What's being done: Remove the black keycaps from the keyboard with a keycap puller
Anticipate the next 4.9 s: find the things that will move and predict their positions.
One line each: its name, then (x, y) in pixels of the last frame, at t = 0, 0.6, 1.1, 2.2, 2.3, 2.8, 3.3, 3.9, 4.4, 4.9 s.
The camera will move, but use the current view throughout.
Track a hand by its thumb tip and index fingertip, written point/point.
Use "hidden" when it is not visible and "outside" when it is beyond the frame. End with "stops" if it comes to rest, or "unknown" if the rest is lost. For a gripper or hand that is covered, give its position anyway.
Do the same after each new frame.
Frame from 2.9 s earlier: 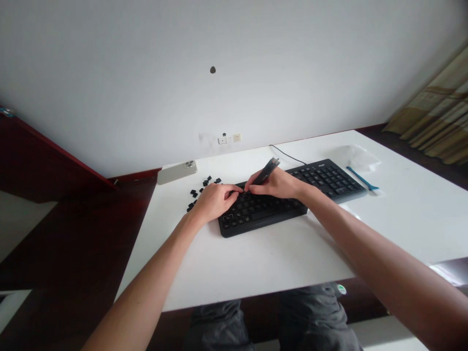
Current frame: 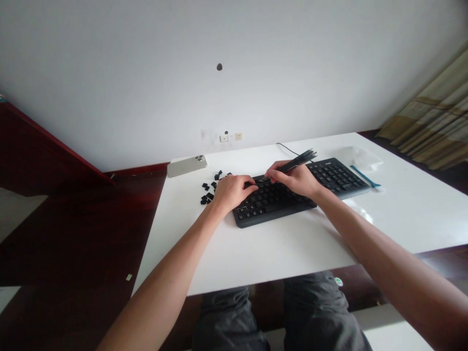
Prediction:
dark pen-shaped keycap puller: (292, 164) (285, 163) (276, 147) (290, 185) (290, 185) (287, 184) (288, 181) (286, 186) (288, 183) (285, 185)
left hand: (256, 187)/(255, 186) (255, 187)/(254, 186) (245, 185)/(254, 186) (243, 187)/(256, 182) (243, 187)/(256, 183) (243, 186)/(255, 184) (245, 186)/(257, 184) (253, 187)/(257, 187) stops
right hand: (269, 173)/(267, 178) (264, 170)/(266, 176) (257, 158)/(259, 164) (267, 189)/(267, 190) (266, 190)/(267, 191) (264, 189)/(265, 191) stops

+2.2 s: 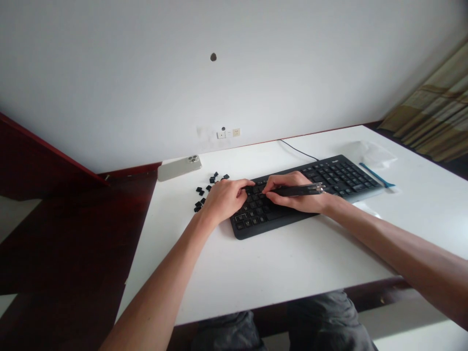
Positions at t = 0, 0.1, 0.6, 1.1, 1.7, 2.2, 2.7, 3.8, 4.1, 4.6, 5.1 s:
dark pen-shaped keycap puller: (294, 190) (293, 190) (290, 189) (291, 185) (290, 191) (292, 187) (288, 190) (266, 167) (267, 168) (302, 147) (289, 156)
black keycap: hidden hidden hidden hidden hidden hidden hidden hidden hidden (258, 189) (225, 176)
left hand: (240, 191)/(254, 186) (240, 192)/(255, 187) (241, 191)/(254, 188) (243, 191)/(256, 188) (252, 191)/(256, 191) (252, 192)/(255, 190) (250, 190)/(255, 192) (257, 189)/(258, 189) (257, 189)/(259, 189) (260, 190)/(261, 191) (230, 178)/(230, 177)
right hand: (267, 195)/(267, 196) (267, 196)/(267, 197) (264, 195)/(265, 196) (262, 192)/(266, 195) (262, 195)/(264, 196) (264, 194)/(267, 196) (261, 194)/(263, 195) (253, 180)/(258, 183) (254, 181)/(258, 183) (276, 158)/(274, 163) (269, 168)/(267, 170)

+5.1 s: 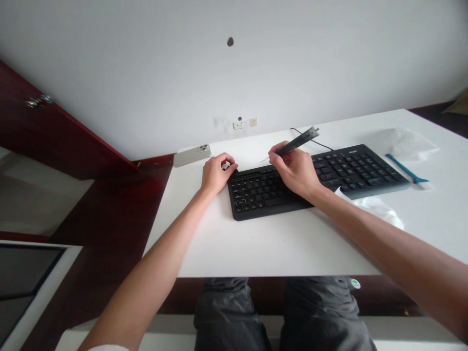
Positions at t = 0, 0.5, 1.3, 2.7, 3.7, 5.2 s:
dark pen-shaped keycap puller: (292, 144) (281, 149) (287, 174) (283, 177) (275, 183) (268, 169)
left hand: (236, 166)/(235, 165) (235, 167)/(233, 168) (247, 188)/(250, 183) (248, 189)/(251, 185) (237, 189)/(255, 186) (253, 185)/(244, 185)
right hand: (271, 156)/(270, 158) (261, 163)/(261, 167) (261, 187)/(263, 183) (259, 189)/(262, 187) (255, 191)/(258, 190) (250, 180)/(252, 180)

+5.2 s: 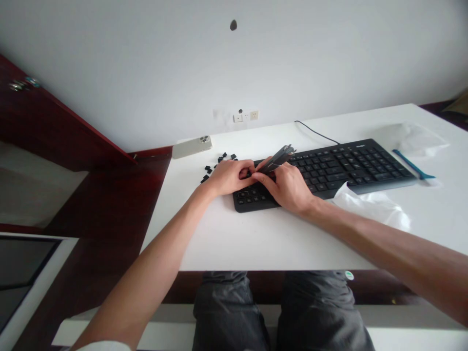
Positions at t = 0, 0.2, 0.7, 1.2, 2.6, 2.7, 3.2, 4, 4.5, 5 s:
dark pen-shaped keycap puller: (273, 162) (274, 162) (295, 147) (291, 152) (292, 183) (291, 186) (296, 180) (288, 187) (293, 191) (288, 193)
black keycap: hidden (251, 175) (250, 167) (234, 158) hidden hidden hidden hidden hidden hidden
left hand: (256, 179)/(247, 179) (257, 179)/(248, 179) (253, 173)/(251, 170) (234, 162)/(237, 158) (246, 186)/(259, 184) (246, 186)/(260, 183) (253, 186)/(261, 182) (246, 181)/(258, 182) (252, 187)/(259, 183) (252, 186)/(259, 183)
right hand: (254, 174)/(256, 174) (254, 174)/(255, 175) (267, 156)/(268, 160) (262, 165)/(265, 169) (264, 190)/(271, 188) (264, 192)/(270, 189) (266, 190)/(274, 188) (262, 191)/(268, 189) stops

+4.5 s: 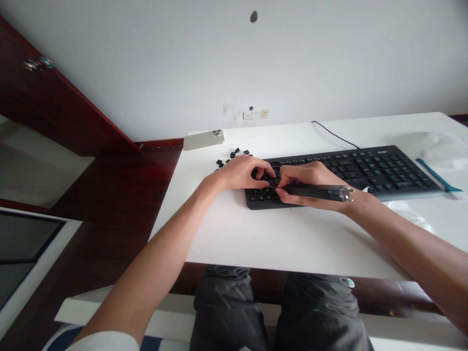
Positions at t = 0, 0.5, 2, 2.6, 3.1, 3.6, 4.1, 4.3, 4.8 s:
dark pen-shaped keycap puller: (313, 191) (307, 192) (296, 157) (331, 139) (322, 140) (327, 167) (319, 167) (317, 168) (313, 174)
black keycap: hidden hidden hidden (266, 176) (242, 150) (233, 145) stops
left hand: (265, 184)/(273, 180) (266, 183)/(272, 180) (271, 181)/(260, 180) (269, 179)/(271, 178) (252, 155)/(252, 156) (262, 168)/(266, 170) (269, 185)/(275, 184) stops
right hand: (279, 191)/(289, 190) (278, 189)/(285, 190) (271, 173)/(272, 175) (297, 146)/(297, 152) (288, 152)/(289, 157) (284, 167)/(292, 168) (282, 184)/(294, 185) (281, 184)/(293, 185) (279, 186)/(292, 186)

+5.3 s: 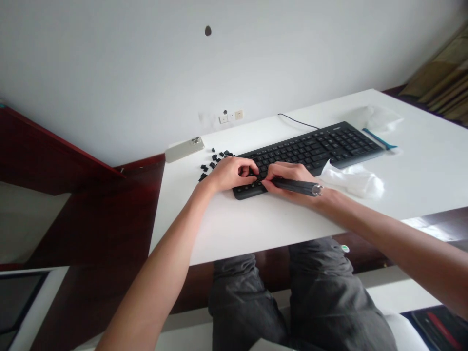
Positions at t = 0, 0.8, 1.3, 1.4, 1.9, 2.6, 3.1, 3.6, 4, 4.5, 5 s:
dark pen-shaped keycap puller: (293, 185) (291, 189) (287, 191) (286, 180) (280, 158) (303, 143) (305, 142) (304, 144) (304, 141) (300, 119) (294, 132)
black keycap: hidden hidden hidden hidden hidden (253, 201) (253, 201) (221, 166) (221, 154) hidden hidden
left hand: (252, 179)/(256, 176) (254, 179)/(260, 175) (250, 177)/(258, 176) (246, 178)/(257, 176) (257, 180)/(256, 175) (258, 178)/(253, 177) (263, 232)/(264, 216) (222, 174)/(226, 167) (222, 158)/(224, 155) (227, 158)/(239, 160) (223, 158)/(238, 156)
right hand: (266, 184)/(271, 186) (265, 186)/(270, 187) (262, 183)/(269, 185) (259, 176)/(268, 180) (255, 167)/(263, 173) (271, 146)/(277, 157) (272, 147)/(276, 157) (273, 148)/(276, 157) (269, 138)/(269, 149) (266, 128)/(271, 139) (266, 133)/(269, 140)

